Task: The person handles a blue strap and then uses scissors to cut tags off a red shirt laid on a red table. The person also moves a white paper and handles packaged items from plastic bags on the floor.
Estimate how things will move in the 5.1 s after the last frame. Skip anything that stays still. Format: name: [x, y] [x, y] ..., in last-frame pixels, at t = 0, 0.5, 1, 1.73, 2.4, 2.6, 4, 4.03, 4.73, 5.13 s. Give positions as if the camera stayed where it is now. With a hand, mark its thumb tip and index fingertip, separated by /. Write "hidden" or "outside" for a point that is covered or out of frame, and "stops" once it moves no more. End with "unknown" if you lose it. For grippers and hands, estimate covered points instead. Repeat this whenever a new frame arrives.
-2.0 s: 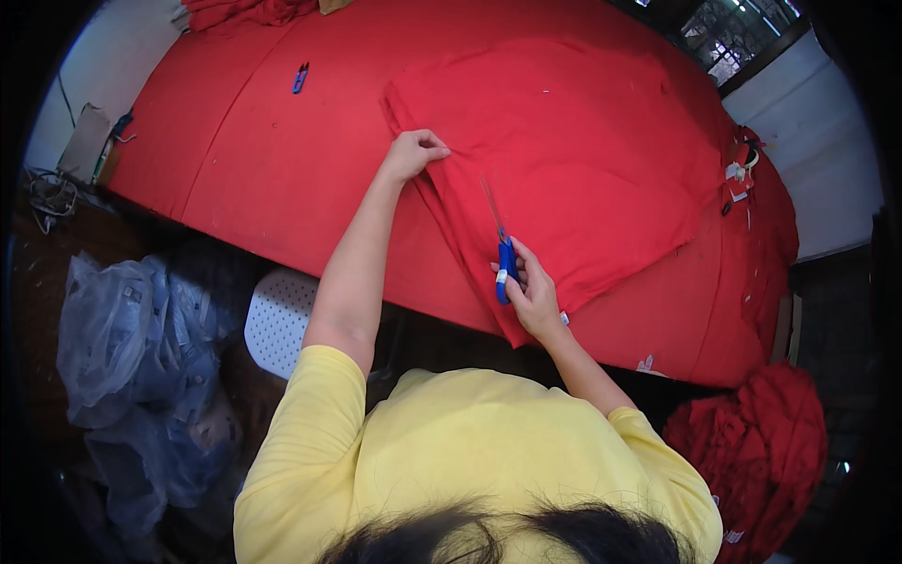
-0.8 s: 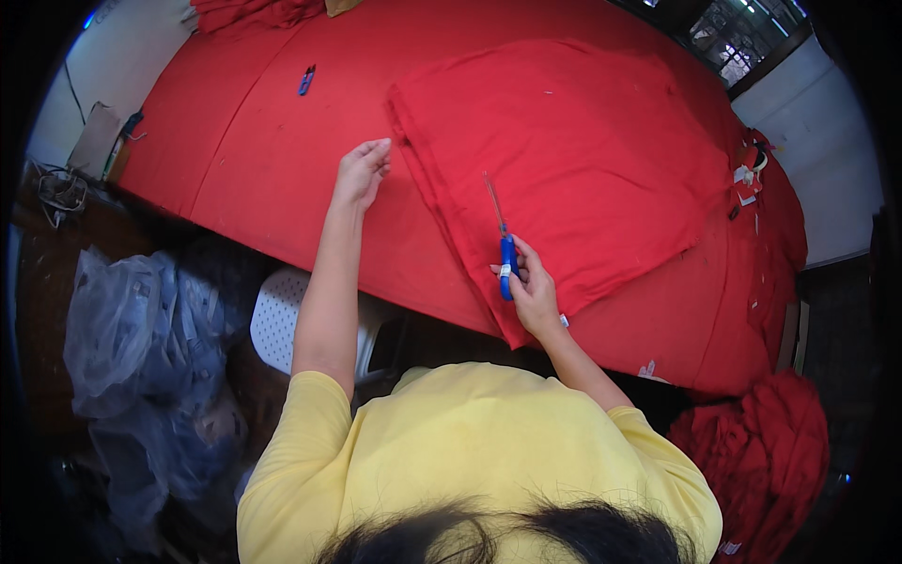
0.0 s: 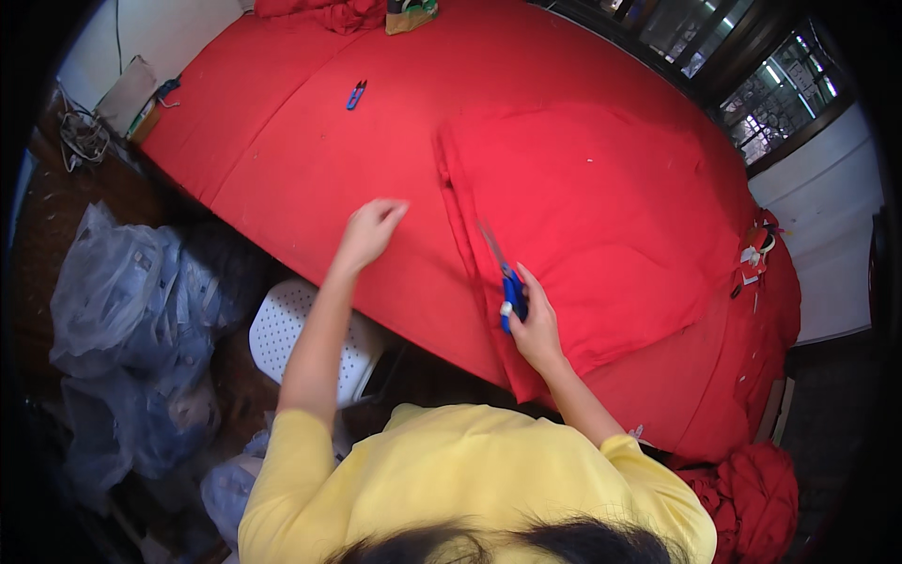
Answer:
blue-handled scissors: [507, 275] [528, 332] [535, 349] [669, 309] [689, 304] [705, 301] [576, 361] [576, 357] [553, 356] [553, 351]
red shirt: [589, 237] [588, 238] [586, 241] [623, 226] [637, 218] [650, 231] stops
red shirt: hidden hidden hidden [513, 276] [513, 276] [513, 276] [549, 244] [547, 243] [561, 235] [560, 232]
left hand: [401, 207]/[399, 208] [462, 154]/[456, 146] [465, 162]/[462, 151] [484, 78]/[488, 74] [545, 60]/[530, 48] [547, 106]/[533, 92] [538, 304]/[539, 267] [539, 308]/[541, 265] [553, 293]/[559, 266] [550, 292]/[556, 266]
right hand: [509, 311]/[523, 268] [523, 369]/[540, 332] [531, 389]/[548, 351] [649, 336]/[664, 313] [669, 316]/[683, 296] [693, 323]/[707, 307] [559, 392]/[574, 365] [559, 389]/[574, 362] [540, 389]/[567, 363] [539, 385]/[570, 358]

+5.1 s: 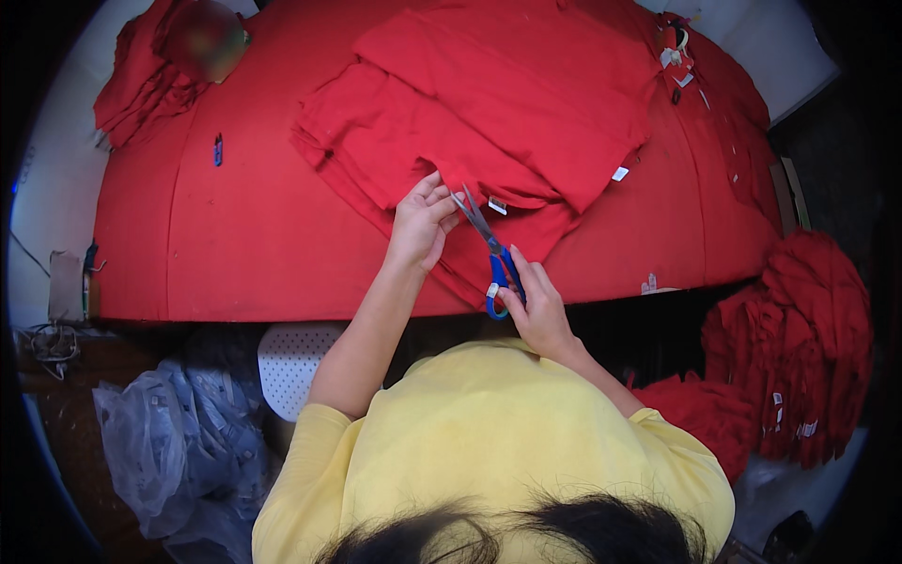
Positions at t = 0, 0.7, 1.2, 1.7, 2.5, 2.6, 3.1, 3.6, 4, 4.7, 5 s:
blue-handled scissors: [496, 250] [499, 245] [499, 248] [519, 221] [547, 268] [543, 265] [673, 128] [509, 225] [542, 208] [489, 240] [578, 204]
red shirt: [440, 138] [442, 136] [441, 137] [432, 151] [431, 153] [431, 153] [522, 70] [556, 91] stops
red shirt: hidden hidden hidden hidden hidden hidden [447, 186] [461, 194] [466, 169] [430, 155] [454, 141]
left hand: [455, 196]/[450, 170] [461, 198]/[456, 170] [468, 201]/[455, 170] [465, 214]/[471, 206] [292, 116]/[311, 108] [299, 119]/[306, 118] [352, 41]/[337, 32] [412, 216]/[390, 230] [373, 137]/[382, 140] [441, 205]/[451, 214] [339, 116]/[353, 116]
right hand: [503, 291]/[517, 247] [506, 288]/[516, 246] [509, 288]/[510, 251] [515, 269]/[522, 225] [572, 294]/[553, 260] [570, 292]/[550, 258] [657, 146]/[667, 118] [523, 259]/[515, 221] [549, 245]/[546, 207] [515, 268]/[494, 225] [587, 253]/[564, 198]

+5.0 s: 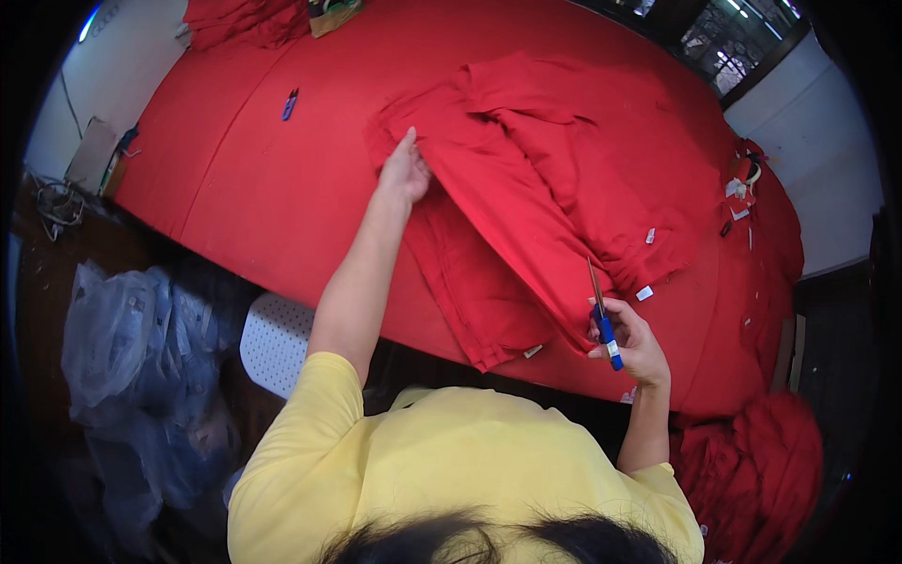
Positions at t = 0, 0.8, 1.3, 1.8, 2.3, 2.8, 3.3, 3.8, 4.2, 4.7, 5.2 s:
blue-handled scissors: [600, 312] [696, 238] [634, 226] [559, 262] [548, 310] [570, 305] [580, 306] [535, 356] stops
red shirt: [514, 204] [614, 152] [609, 145] [615, 178] stops
red shirt: [472, 289] [472, 289] [472, 289] [472, 289] [500, 251] [488, 231] [504, 249] [531, 249] [536, 248] stops
left hand: [417, 130]/[430, 134] [507, 85]/[497, 56] [530, 112]/[514, 79] [476, 277]/[453, 232] [468, 263]/[451, 254] [504, 267]/[495, 261] [503, 277]/[502, 266] [504, 288]/[502, 273] [510, 308]/[512, 286] stops
right hand: [590, 357]/[590, 301] [677, 247]/[704, 230] [617, 248]/[653, 232] [558, 293]/[574, 248] [539, 343]/[549, 309] [558, 334]/[572, 301] [572, 337]/[583, 301] [537, 397]/[553, 356] stops

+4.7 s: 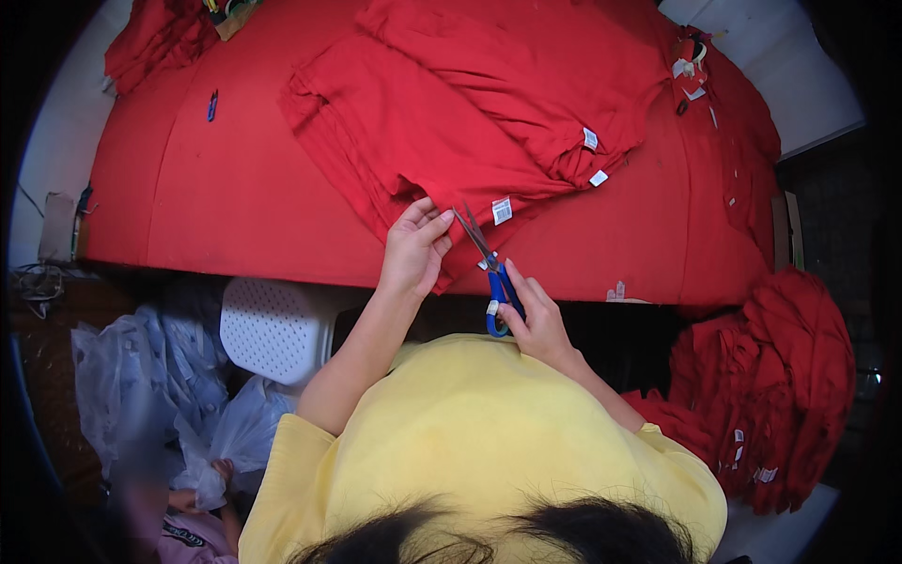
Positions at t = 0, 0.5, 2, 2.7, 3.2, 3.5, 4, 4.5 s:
blue-handled scissors: [492, 262] [488, 260] [491, 264] [485, 261] [479, 259] [479, 254] [477, 249] [472, 240]
left hand: [445, 214]/[442, 196] [444, 209]/[442, 191] [445, 221]/[443, 199] [451, 237]/[448, 206] [441, 229]/[437, 197] [446, 233]/[441, 196] [439, 221]/[433, 189] [435, 211]/[432, 180]
right hand: [502, 309]/[511, 262] [499, 303]/[507, 255] [507, 304]/[503, 261] [503, 301]/[500, 257] [497, 301]/[496, 256] [499, 293]/[492, 254] [496, 288]/[488, 254] [490, 278]/[485, 241]

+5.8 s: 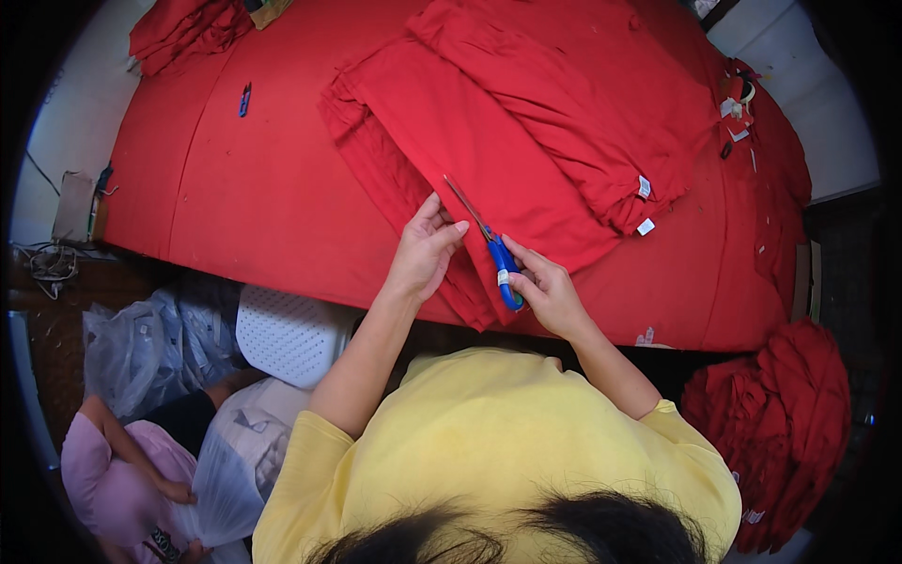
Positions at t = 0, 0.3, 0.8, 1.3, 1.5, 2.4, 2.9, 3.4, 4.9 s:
blue-handled scissors: [490, 237] [485, 237] [478, 226] [471, 215] [481, 199] [543, 249] [487, 294] [731, 149] [713, 217]
red shirt: [479, 162] [479, 159] [476, 159] [475, 158] [476, 160] [484, 174] [490, 178] [603, 105] [621, 111]
left hand: [465, 225]/[459, 187] [454, 209]/[447, 174] [455, 215]/[448, 175] [439, 191]/[438, 165] [439, 200]/[436, 179] [451, 190]/[445, 169] [387, 308]/[369, 306] [435, 243]/[418, 236] [446, 243]/[429, 234]
right hand: [511, 277]/[507, 239] [505, 275]/[501, 235] [497, 261]/[491, 224] [491, 250]/[483, 218] [495, 241]/[490, 203] [545, 294]/[548, 250] [508, 323]/[506, 272] [699, 149]/[713, 139] [695, 203]/[708, 200]

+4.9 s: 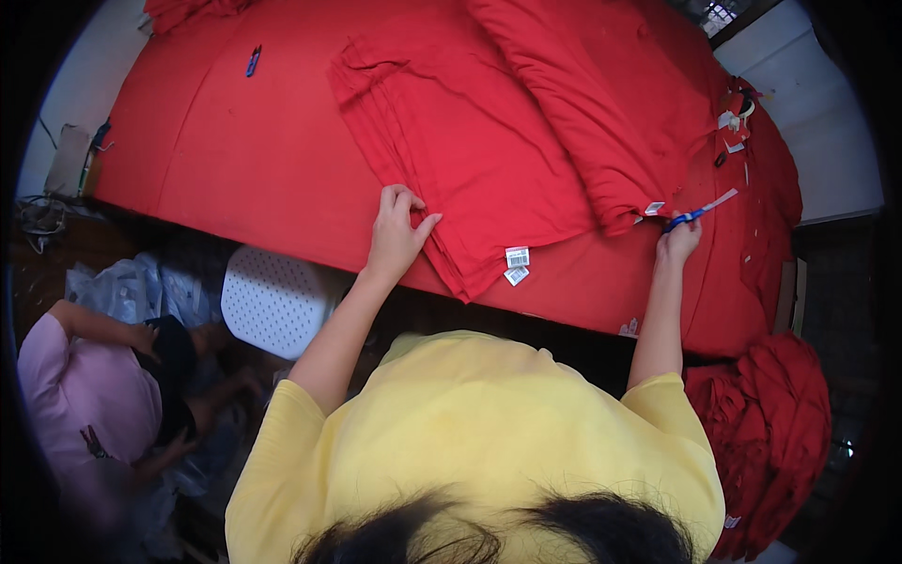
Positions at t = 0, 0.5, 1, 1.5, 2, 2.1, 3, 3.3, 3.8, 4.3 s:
blue-handled scissors: [698, 213] [594, 197] [465, 278] [712, 167] [684, 181] [629, 181] [462, 215] [717, 159] [689, 196] [555, 196]
red shirt: [613, 106] [586, 94] [586, 94] hidden hidden hidden hidden hidden hidden hidden
red shirt: [479, 162] [470, 167] [474, 150] [588, 94] [586, 100] [586, 100] [586, 100] hidden hidden hidden
red shirt: hidden hidden hidden [462, 156] [461, 156] [460, 154] [463, 149] [585, 90] [580, 98] [580, 98]
left hand: [433, 214]/[417, 205] [437, 197]/[424, 200] [478, 300]/[481, 295] [409, 225]/[410, 220] [466, 247]/[461, 233] [470, 266]/[471, 256] [453, 258]/[452, 250] [426, 248]/[419, 241] [434, 221]/[417, 221] [434, 189]/[467, 200]
right hand: [680, 199]/[693, 196] [588, 225]/[601, 191] [500, 301]/[478, 258] [694, 148]/[701, 146] [666, 192]/[685, 178] [620, 202]/[631, 173] [481, 239]/[462, 191] [694, 148]/[701, 145] [675, 211]/[689, 195] [552, 236]/[555, 197]

